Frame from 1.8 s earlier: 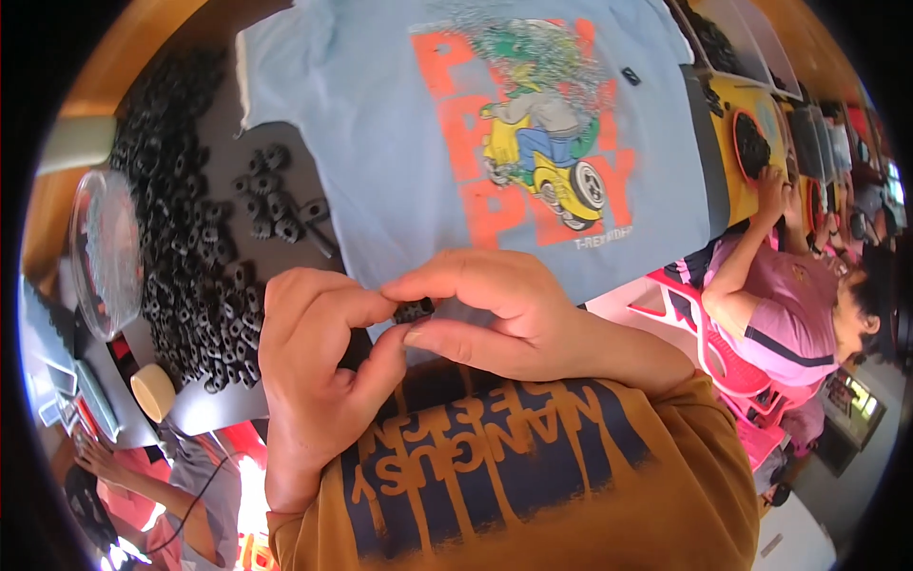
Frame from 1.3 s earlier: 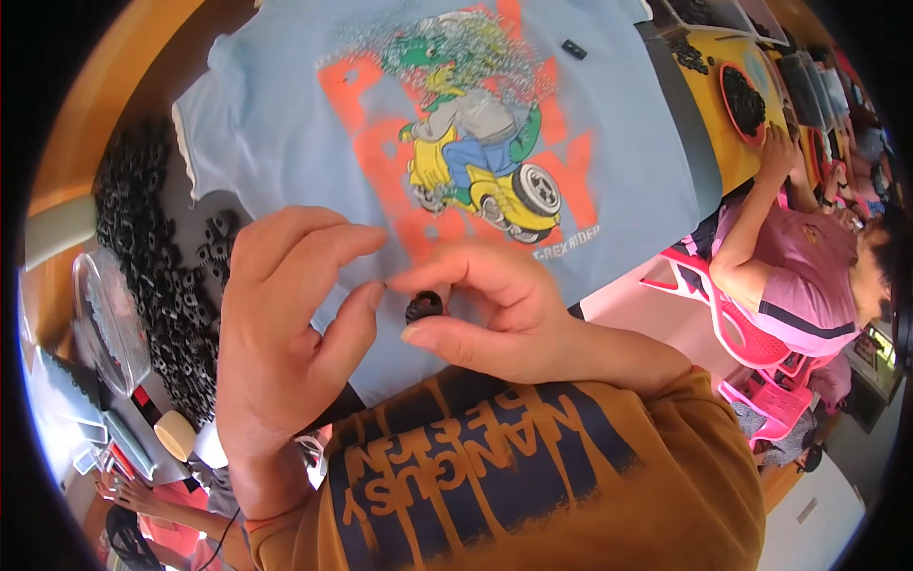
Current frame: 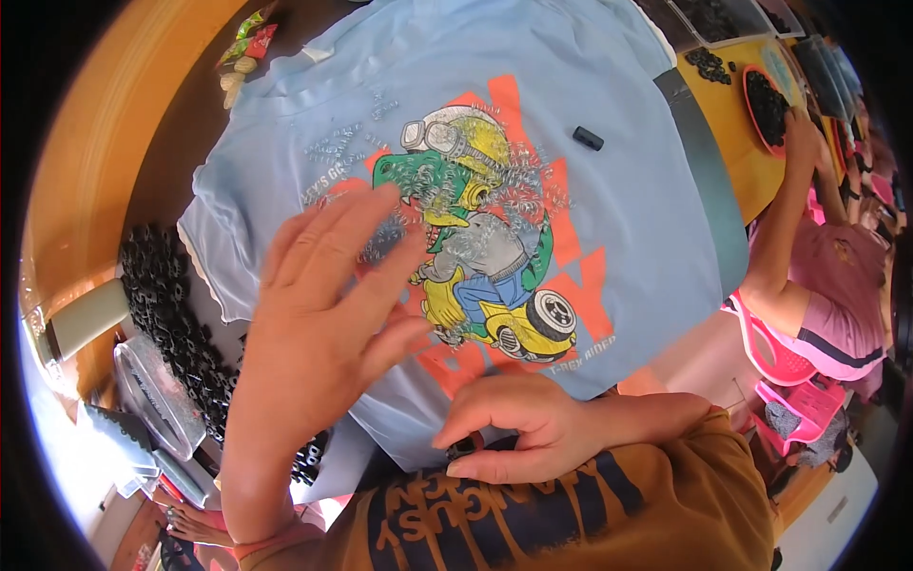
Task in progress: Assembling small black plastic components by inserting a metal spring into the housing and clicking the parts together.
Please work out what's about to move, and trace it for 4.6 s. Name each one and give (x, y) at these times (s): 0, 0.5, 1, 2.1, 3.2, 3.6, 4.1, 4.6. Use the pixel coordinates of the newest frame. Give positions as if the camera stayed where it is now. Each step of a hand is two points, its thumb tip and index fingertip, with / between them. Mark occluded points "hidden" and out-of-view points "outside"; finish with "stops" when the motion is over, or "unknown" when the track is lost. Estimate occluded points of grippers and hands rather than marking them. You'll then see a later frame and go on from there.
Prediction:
black plastic cord-lock housing: (464, 445) (460, 451) (463, 442) hidden (470, 425) (469, 428) (431, 473) (419, 487)
small metal spring: hidden hidden (369, 297) hidden (471, 424) (468, 427) (428, 474) (413, 488)
black plastic plunger: hidden hidden hidden hidden hidden hidden (337, 480) (380, 512)
left hand: (401, 312)/(417, 227) (357, 99)/(368, 78) (338, 316)/(345, 290) (449, 458)/(444, 458) (312, 442)/(300, 440) (308, 434)/(296, 431) (342, 487)/(324, 476) (368, 524)/(372, 494)
right hand: (457, 471)/(446, 447) (457, 476)/(447, 451) (461, 468)/(451, 443) (457, 445)/(447, 441) (465, 436)/(449, 414) (464, 437)/(457, 426) (442, 489)/(416, 474) (435, 503)/(407, 488)

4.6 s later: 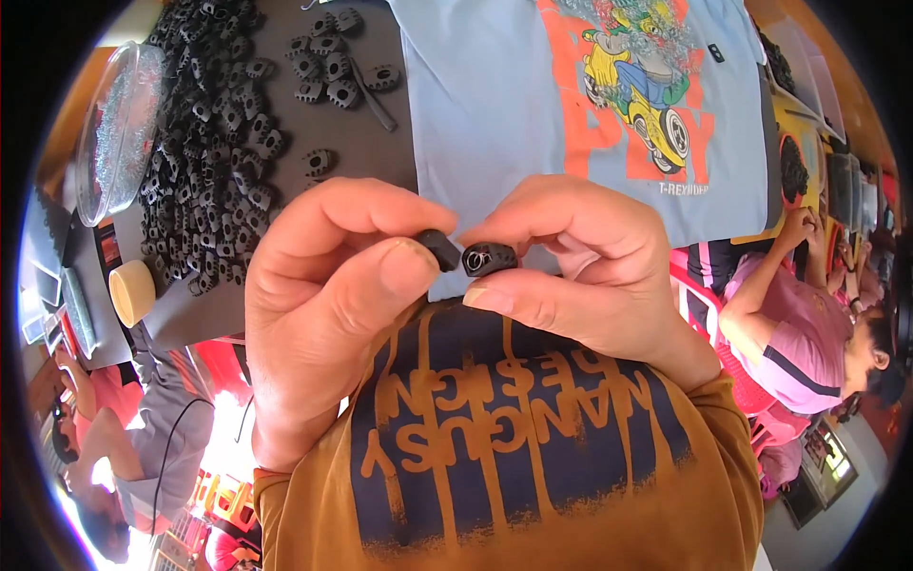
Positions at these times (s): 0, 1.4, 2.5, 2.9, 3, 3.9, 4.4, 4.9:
black plastic cord-lock housing: (489, 258) (488, 282) (468, 254) (495, 234) (502, 229) hidden hidden hidden
black plastic plunger: (438, 250) (467, 284) (459, 259) hidden hidden hidden hidden hidden
left hand: (413, 258)/(427, 223) (432, 290)/(453, 261) (440, 259)/(439, 214) (471, 256)/(475, 214) (487, 254)/(490, 193) (430, 258)/(435, 229) (445, 289)/(459, 244) (455, 289)/(465, 249)
right hand: (487, 310)/(476, 249) (491, 316)/(479, 276) (488, 268)/(465, 258) (496, 261)/(475, 251) (503, 247)/(481, 232) unknown

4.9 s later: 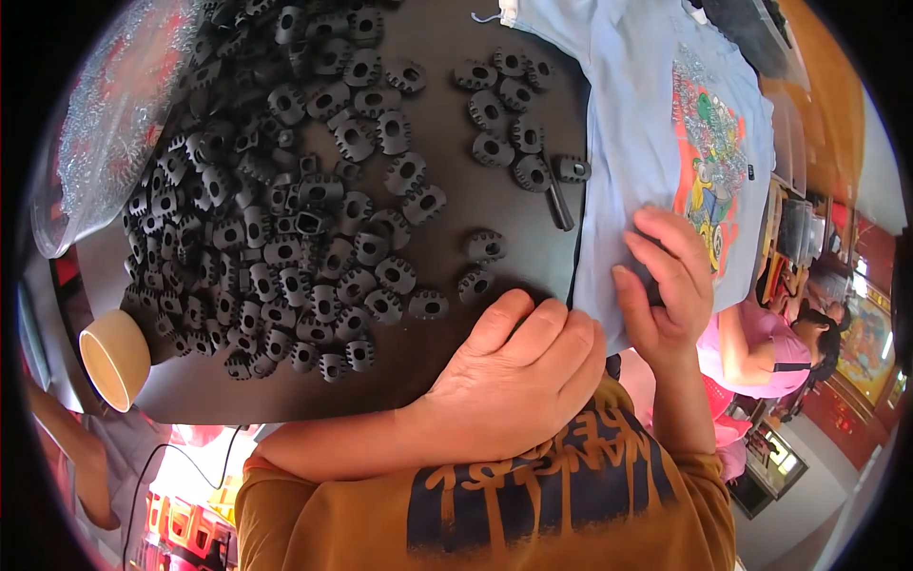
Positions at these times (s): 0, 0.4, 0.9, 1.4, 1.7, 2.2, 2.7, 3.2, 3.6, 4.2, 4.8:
black plastic cord-lock housing: hidden hidden hidden hidden (506, 182) (682, 341) (682, 340) (655, 321) (663, 324) (712, 278) (706, 255)
small metal spring: hidden hidden hidden hidden hidden hidden hidden hidden (672, 96) (693, 256) (688, 250)
left hand: (565, 365)/(588, 335) (557, 339)/(568, 301) (424, 188)/(410, 156) (423, 170)/(420, 134) (483, 210)/(496, 176) (677, 361)/(712, 299) (679, 353)/(692, 281) (678, 172)/(684, 151) (672, 105)/(674, 90) (700, 267)/(687, 219) (677, 262)/(681, 232)
right hand: (620, 266)/(633, 239) (619, 260)/(631, 240) (609, 260)/(625, 242) (598, 259)/(610, 236) (573, 265)/(589, 230) (654, 357)/(701, 314) (666, 363)/(684, 327) (640, 335)/(669, 302) (647, 338)/(678, 302) (705, 299)/(712, 262) (690, 274)/(715, 241)

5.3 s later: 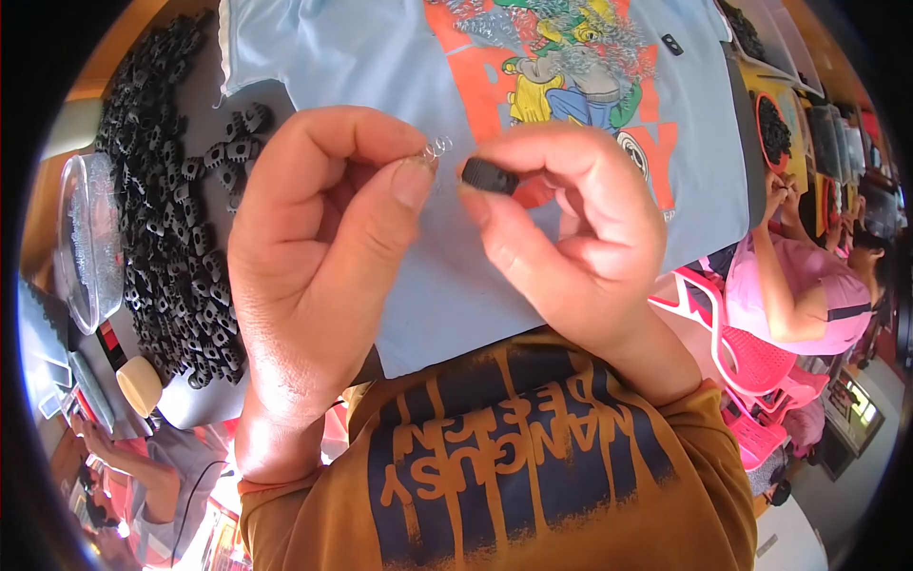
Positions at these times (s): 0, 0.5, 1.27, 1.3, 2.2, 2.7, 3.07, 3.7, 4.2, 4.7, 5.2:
black plastic cord-lock housing: (489, 176) (482, 184) (484, 201) (481, 201) (530, 197) (519, 185) (516, 180) (525, 178) (416, 210) (302, 152) (426, 56)
small metal spring: (435, 150) (461, 195) (471, 214) (470, 212) (541, 195) (530, 181) (526, 178) (532, 174) (420, 206) (303, 148) (296, 161)
left hand: (408, 168)/(407, 135) (412, 178)/(421, 137) (399, 205)/(424, 162) (407, 207)/(431, 166) (384, 327)/(379, 291) (298, 332)/(266, 294) (247, 310)/(205, 269) (204, 306)/(188, 274) (180, 254)/(175, 234) (206, 194)/(237, 178) (296, 185)/(300, 182)
right hand: (477, 210)/(481, 151) (476, 222)/(466, 152) (483, 236)/(454, 170) (485, 237)/(453, 171) (501, 228)/(488, 174) (502, 216)/(486, 163) (501, 213)/(490, 162) (510, 205)/(496, 161) (408, 248)/(387, 188) (317, 190)/(287, 145) (439, 95)/(407, 51)

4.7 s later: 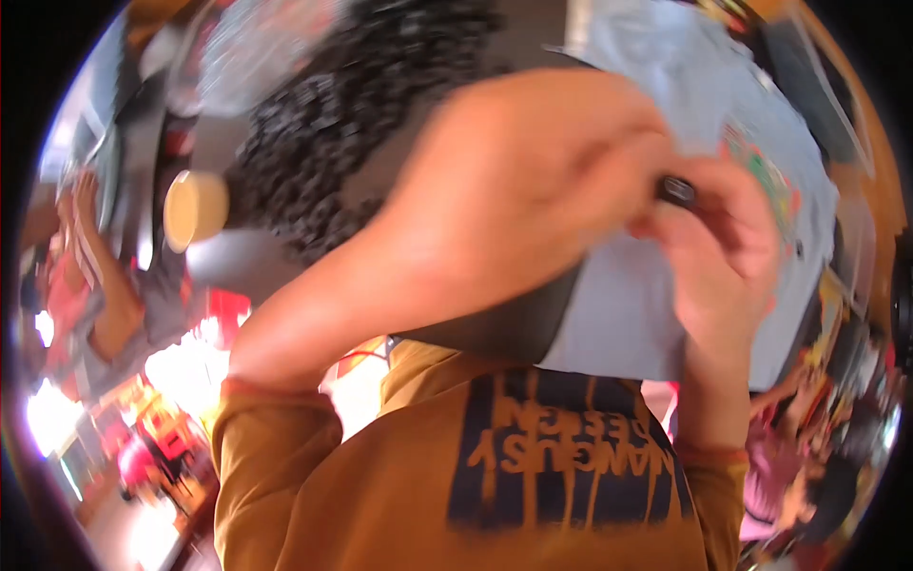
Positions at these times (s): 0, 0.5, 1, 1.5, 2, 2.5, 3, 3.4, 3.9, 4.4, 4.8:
black plastic cord-lock housing: (675, 190) (728, 187) (687, 208) (642, 223) (630, 235) (612, 232) (610, 213) (563, 148) (545, 120) hidden hidden
black plastic plunger: hidden hidden hidden (628, 197) (623, 212) (594, 209) (588, 198) hidden hidden hidden hidden
left hand: (639, 153)/(639, 160) (654, 201)/(636, 193) (642, 184)/(655, 164) (619, 195)/(625, 165) (623, 220)/(621, 175) (576, 207)/(613, 172) (560, 204)/(615, 154) (521, 160)/(540, 89) (514, 125)/(514, 61) (517, 131)/(535, 76) (532, 146)/(556, 89)
right hand: (663, 219)/(665, 172) (717, 213)/(716, 170) (668, 250)/(673, 190) (623, 264)/(636, 209) (615, 260)/(632, 220) (607, 252)/(622, 223) (605, 243)/(614, 215) (614, 216)/(585, 210) (585, 189)/(570, 176) (564, 186)/(555, 164) (581, 195)/(568, 171)

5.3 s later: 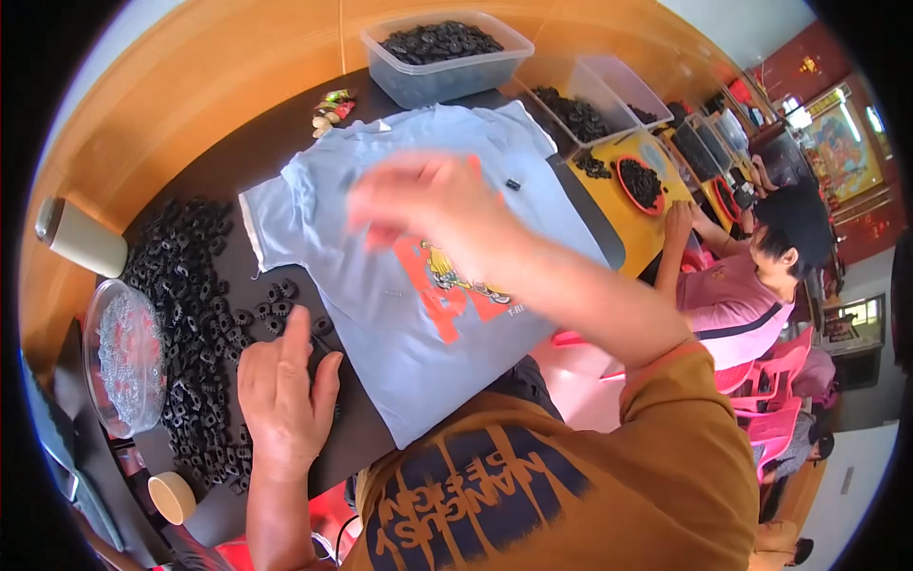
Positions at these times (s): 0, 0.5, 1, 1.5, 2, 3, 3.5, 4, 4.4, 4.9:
left hand: (328, 358)/(298, 309) (333, 362)/(326, 336) (345, 374)/(347, 350) (376, 385)/(369, 363) (396, 407)/(380, 393) (396, 404)/(384, 390) (393, 403)/(382, 391) (383, 399)/(376, 379) (237, 387)/(232, 385) (223, 375)/(214, 365)
right hand: (362, 201)/(359, 203) (474, 49)/(489, 28) (799, 182)/(778, 166) (580, 438)/(575, 438) (598, 452)/(583, 456) (588, 467)/(572, 464) (575, 465)/(561, 465) (568, 453)/(555, 453) (545, 391)/(544, 387) (525, 406)/(525, 405)

